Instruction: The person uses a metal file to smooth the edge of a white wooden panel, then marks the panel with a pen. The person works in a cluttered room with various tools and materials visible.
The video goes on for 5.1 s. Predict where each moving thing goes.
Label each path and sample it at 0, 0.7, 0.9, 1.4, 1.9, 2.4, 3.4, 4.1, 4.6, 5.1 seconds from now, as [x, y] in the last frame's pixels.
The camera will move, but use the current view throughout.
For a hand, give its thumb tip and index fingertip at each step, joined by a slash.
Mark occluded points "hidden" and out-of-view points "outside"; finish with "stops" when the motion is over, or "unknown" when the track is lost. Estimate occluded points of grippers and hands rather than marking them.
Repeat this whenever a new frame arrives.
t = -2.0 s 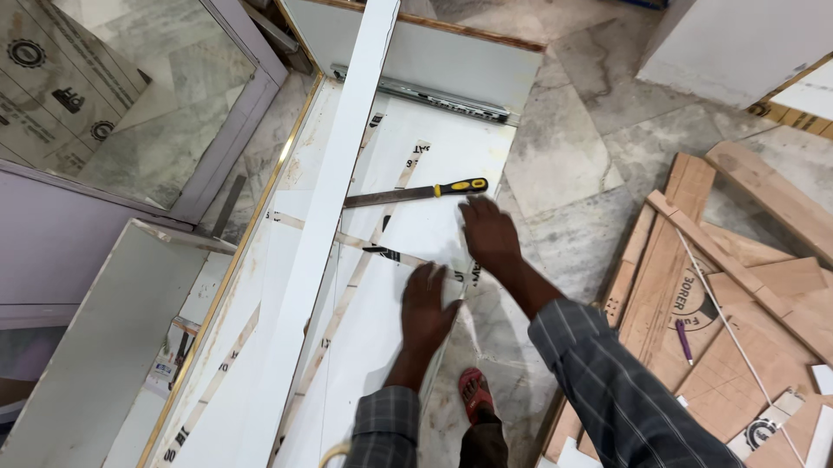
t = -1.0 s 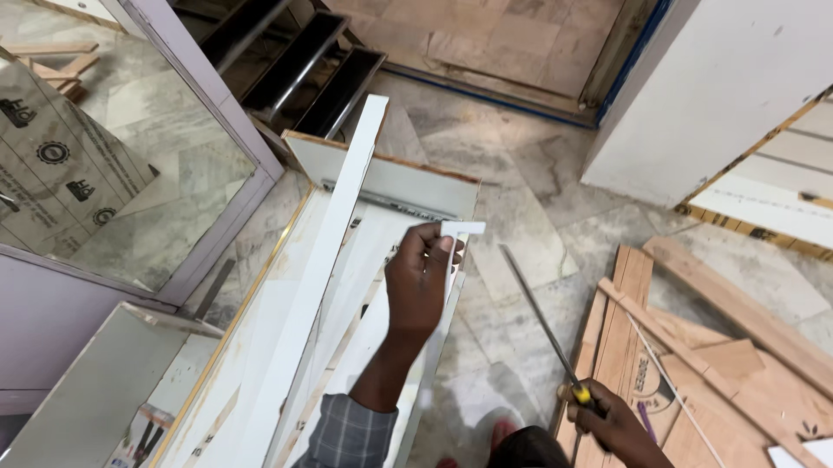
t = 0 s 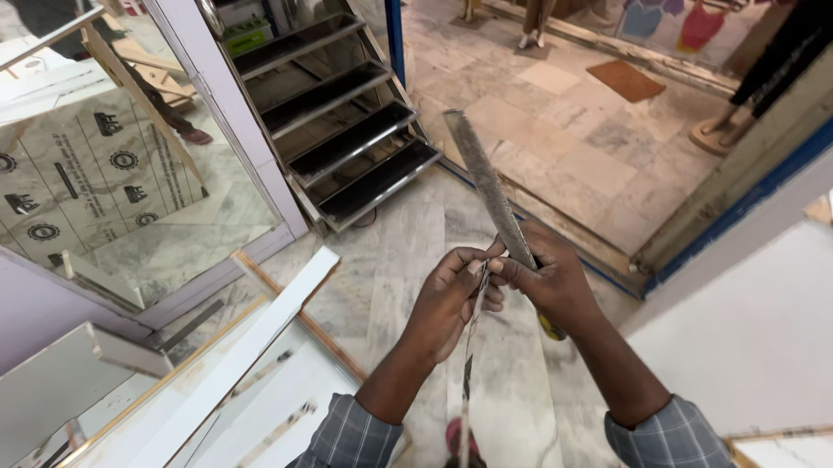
metal file with black and yellow handle: [508, 227] [438, 81] [369, 127] [260, 151] [165, 177] [118, 233] [170, 304] [204, 282] [213, 275] [214, 274]
L-shaped printed laminate edge strip: [466, 387] [448, 204] [404, 231] [352, 246] [300, 231] [270, 255] [292, 351] [305, 319] [300, 314] [302, 313]
long narrow white plank: [219, 377] [219, 377] [219, 377] outside outside outside [91, 441] stops
left hand: [478, 267]/[493, 262] [465, 187]/[442, 176] [406, 223]/[393, 226] [308, 285]/[318, 300] [311, 332]/[334, 363] [330, 351]/[331, 400] [263, 426]/[270, 446] [282, 302]/[274, 309] [279, 276]/[268, 294] [246, 245]/[257, 271]
right hand: [492, 265]/[492, 252] [432, 93]/[426, 98] [367, 126]/[362, 135] [261, 153]/[260, 163] [161, 174]/[161, 182] [111, 229]/[116, 239] [162, 316]/[163, 323] [219, 276]/[220, 285] [227, 266]/[226, 275] [229, 269]/[231, 276]

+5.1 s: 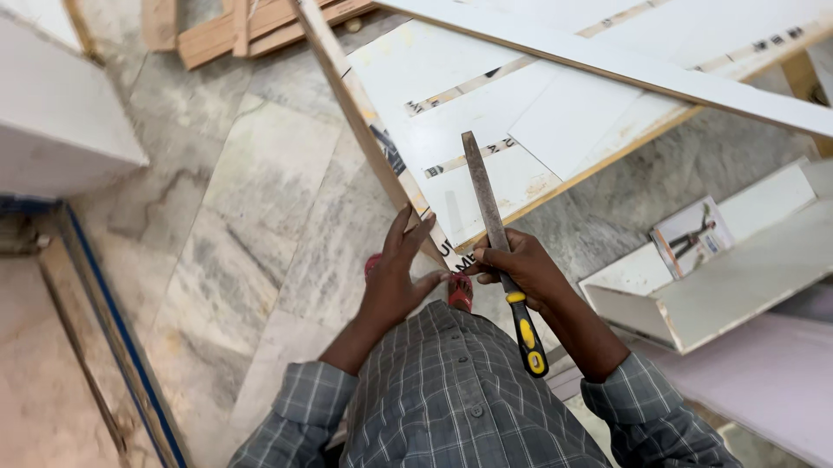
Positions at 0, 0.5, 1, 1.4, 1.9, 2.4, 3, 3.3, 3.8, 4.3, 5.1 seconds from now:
metal file with black and yellow handle: [501, 252] [498, 243] [499, 239] [499, 240] [526, 234] [537, 273] [522, 303] [521, 310] [515, 297] [529, 297] [521, 296]
left hand: [449, 279]/[431, 216] [450, 265]/[427, 214] [450, 260]/[422, 210] [456, 262]/[415, 205] [461, 268]/[419, 205] [460, 262]/[404, 197] [461, 258]/[411, 192] [459, 263]/[417, 194] stops
right hand: [479, 250]/[479, 249] [477, 244]/[478, 242] [479, 244]/[480, 239] [479, 246]/[479, 241] [515, 240]/[506, 225] [540, 279]/[522, 245] [513, 298]/[503, 267] [506, 303]/[497, 263] [485, 281]/[477, 244] [495, 285]/[485, 252] [482, 281]/[474, 252]

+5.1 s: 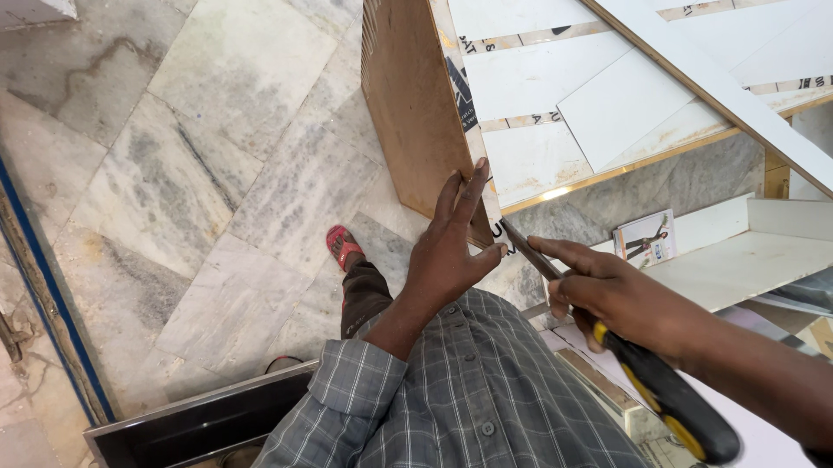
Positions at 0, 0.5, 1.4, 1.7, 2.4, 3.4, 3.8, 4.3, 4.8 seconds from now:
metal file with black and yellow handle: [579, 306] [577, 292] [583, 296] [581, 297] [577, 294] [570, 276] [573, 291] [548, 280] [570, 289]
right hand: [542, 282]/[525, 241] [551, 276]/[535, 237] [552, 275]/[533, 239] [547, 278]/[535, 238] [547, 284]/[536, 242] [545, 269]/[532, 228] [543, 274]/[532, 237] [530, 270]/[517, 233] [544, 276]/[530, 236]

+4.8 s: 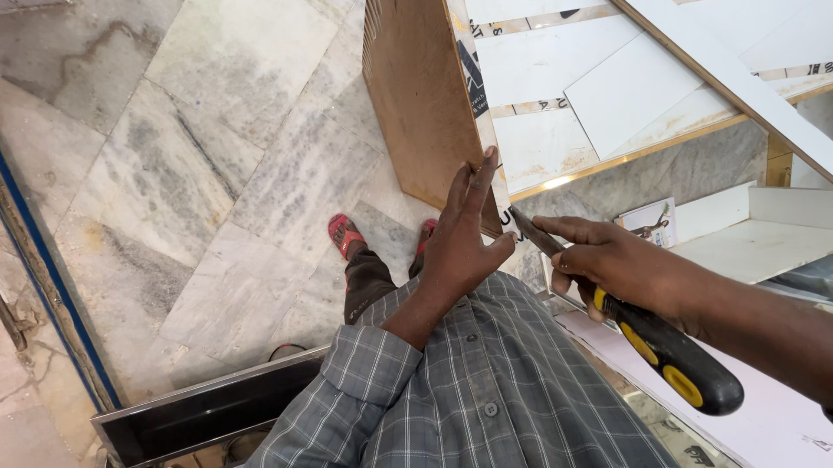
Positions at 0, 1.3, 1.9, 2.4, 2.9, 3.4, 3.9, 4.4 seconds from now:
metal file with black and yellow handle: [579, 277] [559, 259] [588, 297] [552, 256] [585, 286] [565, 260] [586, 283] [550, 249]
right hand: [553, 264]/[539, 224] [537, 241]/[522, 208] [564, 283]/[541, 236] [534, 240]/[520, 203] [560, 275]/[542, 228] [541, 249]/[525, 209] [562, 274]/[543, 228] [533, 235]/[519, 203]

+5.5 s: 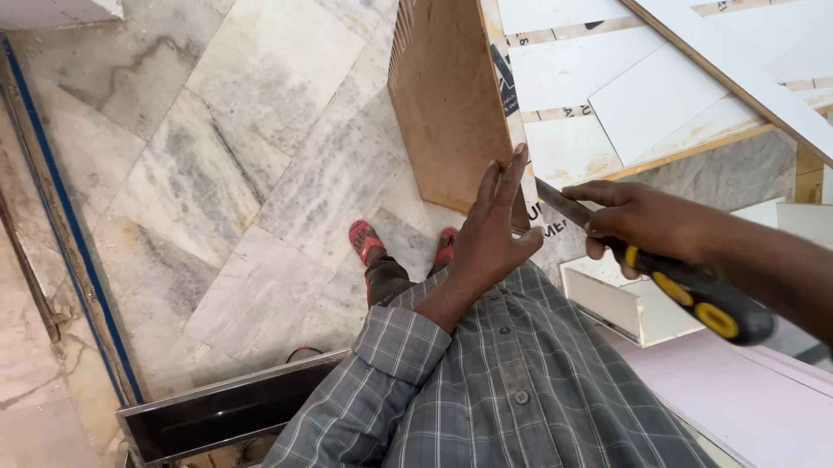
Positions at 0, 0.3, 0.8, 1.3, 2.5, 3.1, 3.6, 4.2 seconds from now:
metal file with black and yellow handle: [609, 238] [623, 261] [577, 220] [612, 251] [584, 230] [631, 252] [583, 242] [629, 256]
right hand: [583, 231]/[569, 199] [592, 249]/[571, 221] [559, 212]/[545, 200] [575, 237]/[559, 224] [548, 221]/[541, 209] [600, 243]/[576, 223] [550, 229]/[541, 215] [598, 244]/[577, 221]

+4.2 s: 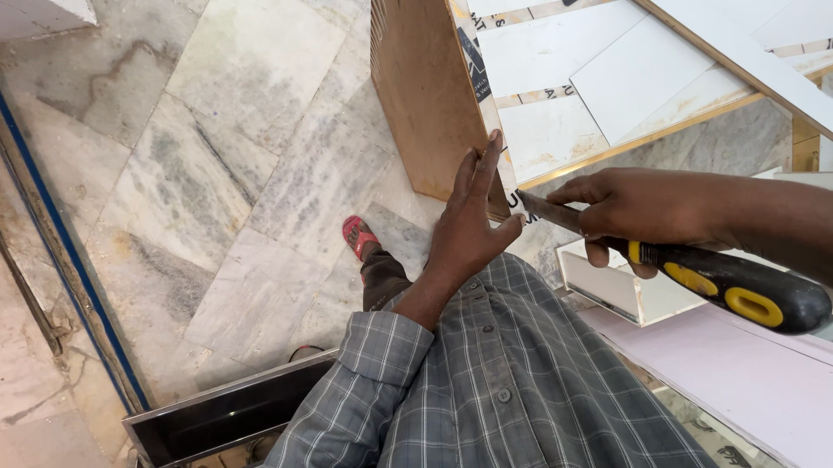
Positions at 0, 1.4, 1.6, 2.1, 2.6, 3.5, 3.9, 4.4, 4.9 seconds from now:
metal file with black and yellow handle: [608, 238] [567, 193] [564, 193] [560, 190] [564, 190] [566, 190] [611, 207] [615, 232] [578, 232]
left hand: [524, 222]/[493, 134] [515, 225]/[524, 213] [517, 222]/[526, 211] [516, 205]/[513, 199] [504, 203]/[476, 166] [523, 219]/[503, 157] [523, 216]/[471, 155] stops
right hand: [575, 228]/[556, 206] [537, 213]/[541, 215] [534, 211]/[540, 214] [533, 213]/[541, 212] [534, 212]/[544, 212] [537, 212]/[545, 211] [593, 208]/[576, 158] [586, 228]/[564, 196] [537, 217]/[538, 211]

